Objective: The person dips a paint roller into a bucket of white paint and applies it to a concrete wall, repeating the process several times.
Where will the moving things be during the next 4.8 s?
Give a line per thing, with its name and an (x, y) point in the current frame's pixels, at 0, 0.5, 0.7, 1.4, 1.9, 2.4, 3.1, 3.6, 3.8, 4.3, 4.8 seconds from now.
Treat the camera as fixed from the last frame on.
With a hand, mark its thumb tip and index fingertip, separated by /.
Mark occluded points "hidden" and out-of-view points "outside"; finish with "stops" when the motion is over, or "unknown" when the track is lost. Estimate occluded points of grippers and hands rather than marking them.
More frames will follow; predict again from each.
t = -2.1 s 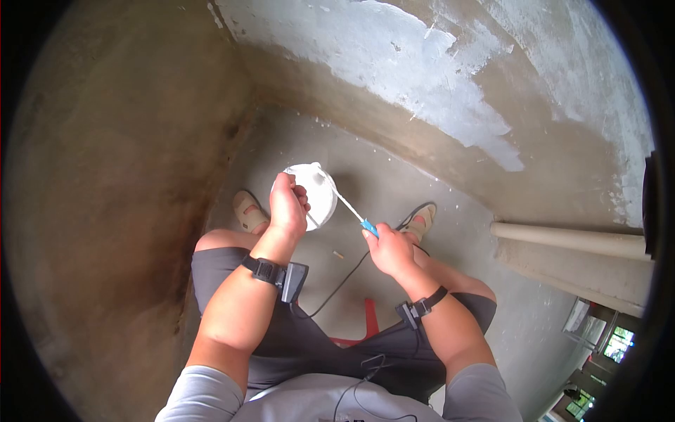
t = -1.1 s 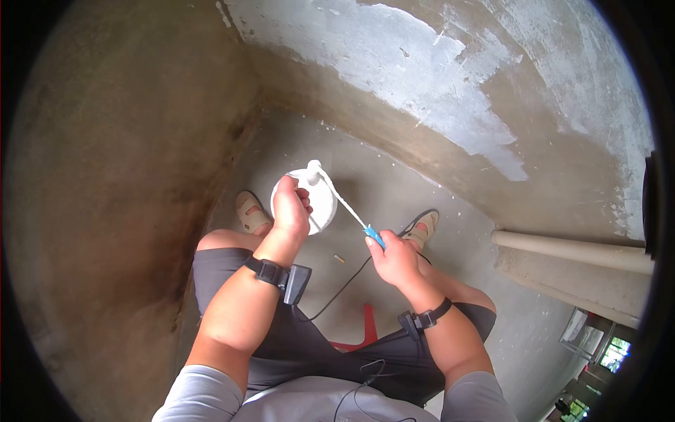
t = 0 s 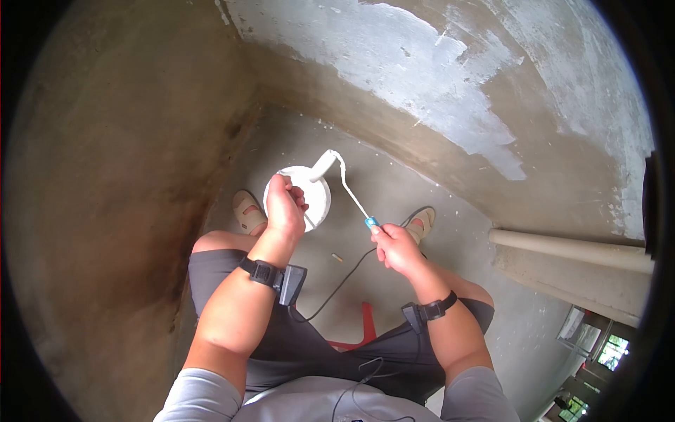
white paint bucket: (302, 199) (318, 200) (314, 202) (361, 214) (351, 195) (364, 175) (359, 173) (362, 183) (360, 183) (351, 176) (361, 162)
paint roller with blue handle: (348, 191) (351, 203) (350, 201) (396, 212) (406, 200) (407, 189) (461, 178) (474, 174) (472, 171) (454, 161) (435, 156)
left hand: (286, 179)/(287, 189) (297, 180)/(300, 190) (300, 178)/(303, 190) (348, 169)/(343, 186) (343, 156)/(337, 172) (350, 141)/(346, 154) (351, 141)/(345, 154) (353, 150)/(352, 157) (353, 152)/(353, 156) (349, 148)/(352, 153) (357, 141)/(358, 147)
right hand: (373, 228)/(373, 243) (376, 234)/(377, 248) (377, 231)/(377, 247) (414, 252)/(408, 265) (419, 236)/(411, 251) (419, 220)/(412, 236) (467, 206)/(455, 217) (479, 198)/(468, 209) (477, 193)/(469, 205) (457, 177)/(452, 186) (440, 168)/(438, 174)

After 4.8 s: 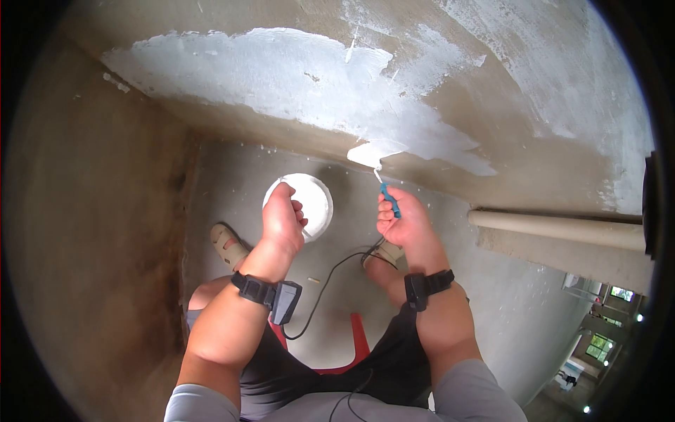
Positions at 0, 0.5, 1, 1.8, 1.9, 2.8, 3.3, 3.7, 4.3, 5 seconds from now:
white paint bucket: (299, 208) (283, 198) (268, 184) (266, 184) (267, 189) (261, 232) (257, 225) (255, 217) (229, 191) (228, 179)
paint roller with blue handle: (379, 177) (363, 173) (352, 172) (348, 172) (350, 172) (372, 198) (353, 180) (345, 172) (331, 168) (328, 171)
left hand: (289, 188)/(293, 193) (282, 178)/(286, 181) (264, 169)/(270, 172) (268, 168)/(268, 173) (270, 171)/(270, 174) (267, 200)/(276, 200) (263, 201)/(270, 201) (261, 193)/(264, 197) (235, 171)/(244, 175) (236, 161)/(244, 165)
right hand: (387, 188)/(385, 198) (368, 182)/(368, 188) (356, 177)/(356, 181) (354, 178)/(354, 182) (357, 179)/(357, 183) (392, 228)/(382, 239) (365, 196)/(359, 205) (353, 178)/(352, 185) (333, 169)/(335, 172) (330, 172)/(330, 177)

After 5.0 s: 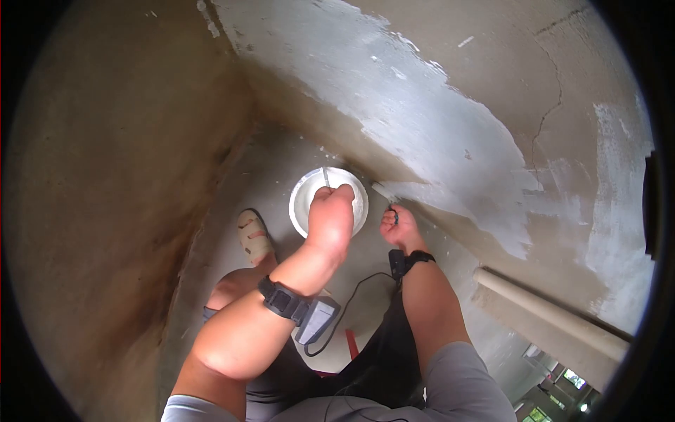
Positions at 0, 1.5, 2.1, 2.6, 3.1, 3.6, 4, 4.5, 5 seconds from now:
white paint bucket: (328, 205) (365, 278) (379, 280) (362, 256) (351, 235) (347, 213) (350, 227) (358, 247) (370, 271)
paint roller with blue handle: (390, 204) (473, 282) (461, 259) (429, 228) (414, 218) (411, 213) (409, 215) (424, 227) (461, 257)
left hand: (349, 191)/(349, 195) (388, 261)/(382, 256) (401, 264)/(395, 260) (381, 241)/(377, 240) (372, 218)/(368, 219) (364, 203)/(362, 207) (368, 213)/(366, 216) (381, 234)/(374, 232) (394, 257)/(386, 253)
right hand: (391, 205)/(391, 210) (462, 305)/(452, 310) (456, 276)/(449, 282) (429, 233)/(426, 239) (414, 218)/(414, 224) (412, 213)/(414, 219) (409, 216)/(411, 221) (424, 232)/(424, 239) (460, 275)/(454, 281)

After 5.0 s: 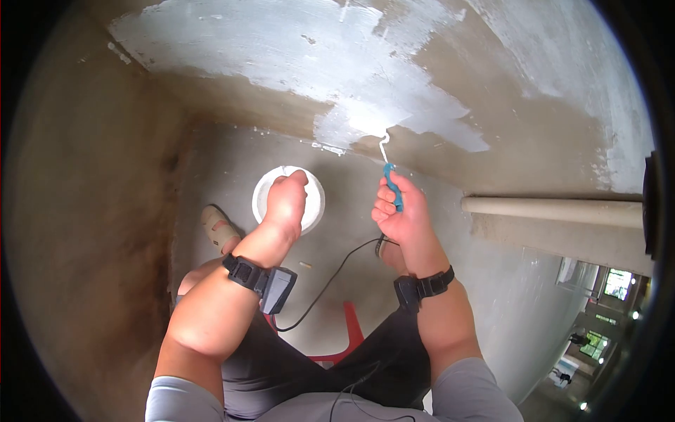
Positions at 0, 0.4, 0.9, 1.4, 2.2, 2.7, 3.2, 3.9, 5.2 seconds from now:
white paint bucket: (288, 200) (308, 211) (328, 201) (310, 175) (300, 139) (313, 145) (318, 178) (321, 222) (362, 211)
paint roller with blue handle: (384, 154) (427, 171) (417, 162) (385, 153) (361, 152) (364, 152) (378, 152) (422, 165) (445, 170)
left hand: (302, 176)/(303, 181) (318, 188)/(318, 191) (336, 179)/(334, 185) (329, 155)/(328, 162) (316, 124)/(316, 134) (327, 129)/(325, 138) (336, 156)/(334, 163) (337, 198)/(333, 200) (380, 191)/(373, 194)
right hand: (393, 175)/(389, 183) (429, 204)/(423, 215) (424, 186)/(419, 194) (391, 161)/(391, 168) (361, 154)/(361, 160) (364, 152)/(364, 157) (380, 159)/(380, 166) (428, 190)/(420, 199) (449, 193)/(443, 201)

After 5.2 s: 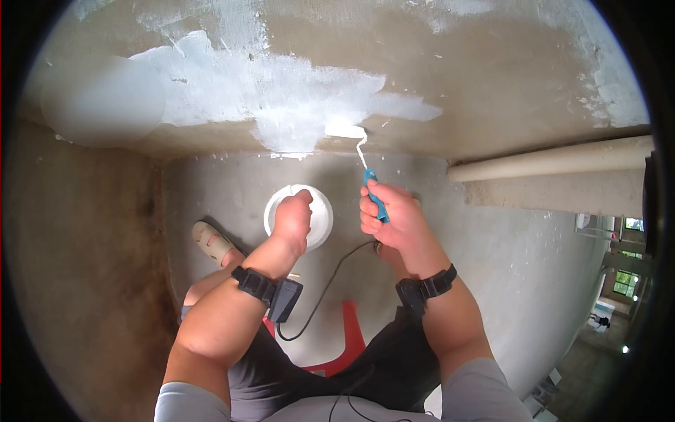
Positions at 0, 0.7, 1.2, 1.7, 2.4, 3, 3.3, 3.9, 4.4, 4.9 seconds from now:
white paint bucket: (298, 217) (307, 199) (293, 190) (275, 175) (267, 169) (273, 189) (279, 207) (271, 224) (285, 222) (289, 226)
paint roller with blue handle: (362, 158) (345, 151) (334, 150) (328, 148) (324, 148) (325, 150) (328, 152) (334, 172) (330, 168) (327, 169)
left hand: (308, 195)/(309, 198) (320, 178)/(322, 184) (313, 172)/(316, 180) (299, 157)/(302, 168) (287, 154)/(290, 167) (282, 171)/(288, 179) (286, 186)/(292, 193) (285, 202)/(288, 209) (310, 205)/(306, 212) (347, 222)/(326, 230)
right hand: (374, 181)/(366, 192) (352, 166)/(349, 176) (336, 156)/(334, 164) (328, 153)/(329, 157) (323, 147)/(326, 151) (327, 153)/(328, 159) (337, 162)/(335, 171) (385, 205)/(378, 211) (376, 200)/(368, 207) (372, 197)/(364, 203)

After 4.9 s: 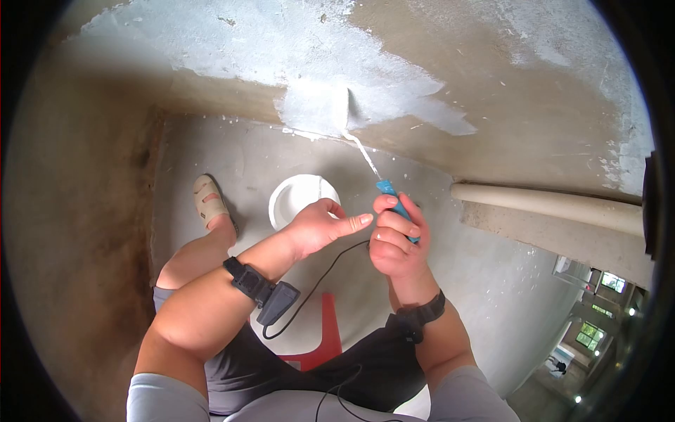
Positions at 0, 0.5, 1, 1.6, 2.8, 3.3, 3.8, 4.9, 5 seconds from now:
white paint bucket: (305, 208) (316, 212) (308, 207) (315, 204) (307, 194) (307, 204) (307, 201) (295, 195) (296, 191)
paint roller with blue handle: (367, 158) (364, 155) (360, 165) (313, 168) (302, 159) (319, 157) (322, 154) (296, 161) (297, 161)
left hand: (372, 217)/(340, 220) (354, 214)/(356, 224) (349, 206)/(351, 220) (346, 193)/(346, 214) (343, 184)/(329, 202) (349, 197)/(338, 205) (329, 186)/(336, 202) (306, 178)/(310, 194) (306, 176)/(311, 193)
right hand: (404, 197)/(399, 202) (395, 194)/(387, 200) (380, 194)/(369, 206) (333, 226)/(333, 237) (337, 223)/(341, 234) (350, 217)/(351, 225) (350, 208)/(350, 218) (445, 111)/(450, 122) (461, 108)/(458, 120)

